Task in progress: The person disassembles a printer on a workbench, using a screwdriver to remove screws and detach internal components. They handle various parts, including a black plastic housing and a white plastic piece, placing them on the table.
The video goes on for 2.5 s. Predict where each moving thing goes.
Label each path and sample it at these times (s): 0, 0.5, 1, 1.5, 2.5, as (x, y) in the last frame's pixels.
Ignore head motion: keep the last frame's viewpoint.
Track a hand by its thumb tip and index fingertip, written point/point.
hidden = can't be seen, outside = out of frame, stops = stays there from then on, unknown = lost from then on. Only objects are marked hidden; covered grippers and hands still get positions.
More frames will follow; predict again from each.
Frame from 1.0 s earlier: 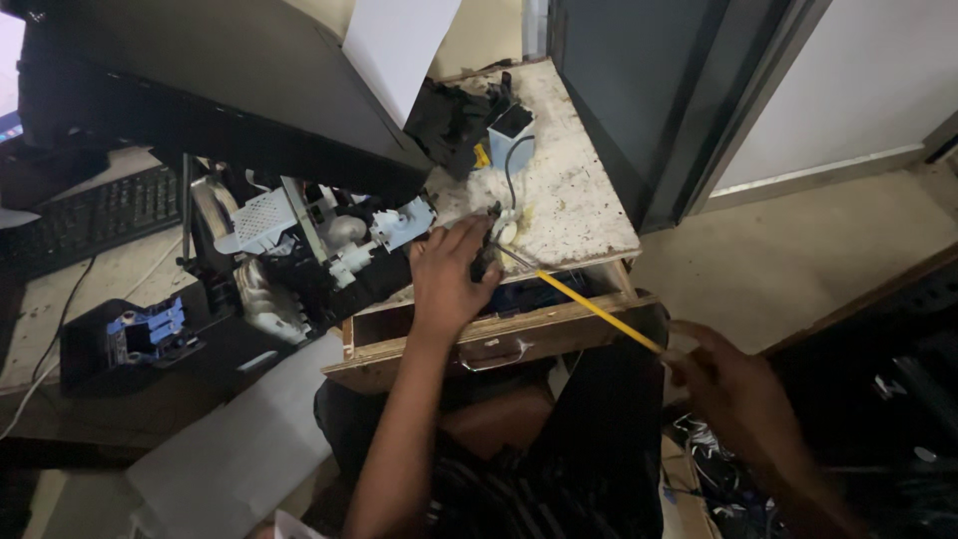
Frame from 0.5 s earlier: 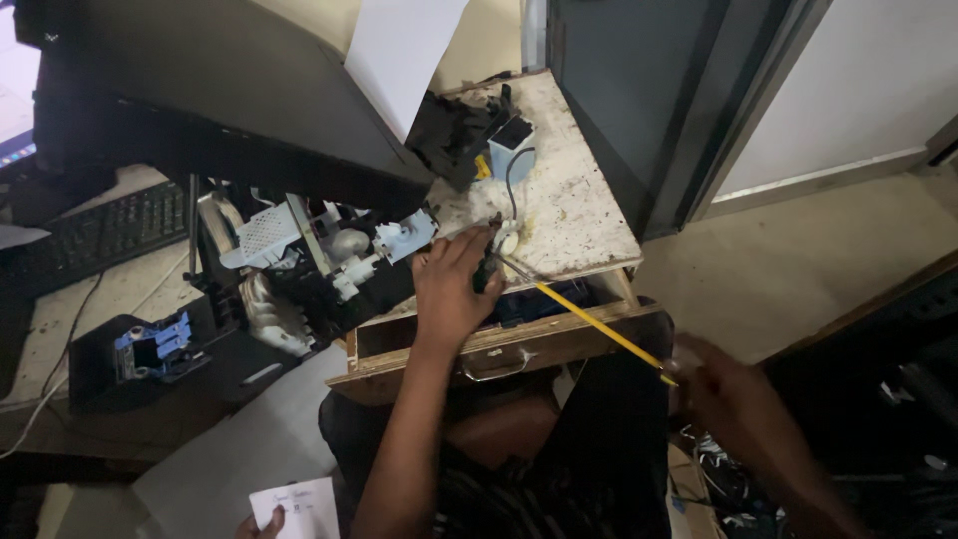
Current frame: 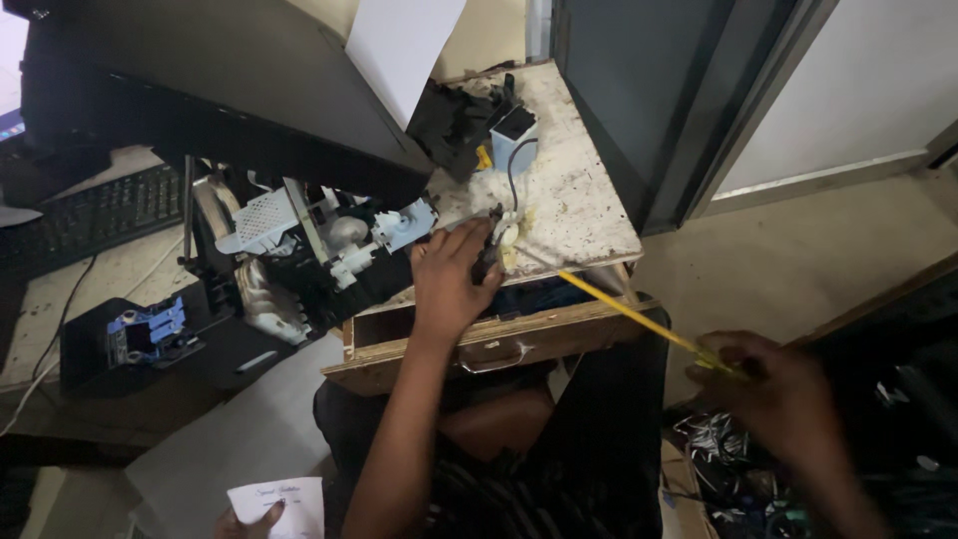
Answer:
long yellow screwdriver: (632, 314) (625, 220) (586, 199) (581, 186) (581, 186)
round white plastic piece with black tube: (507, 234) (509, 235) (506, 250) (507, 254) (527, 258)
right hand: (694, 377)/(704, 343) (655, 297)/(655, 258) (595, 259)/(596, 232) (506, 279)/(517, 238) (521, 267)/(528, 251)

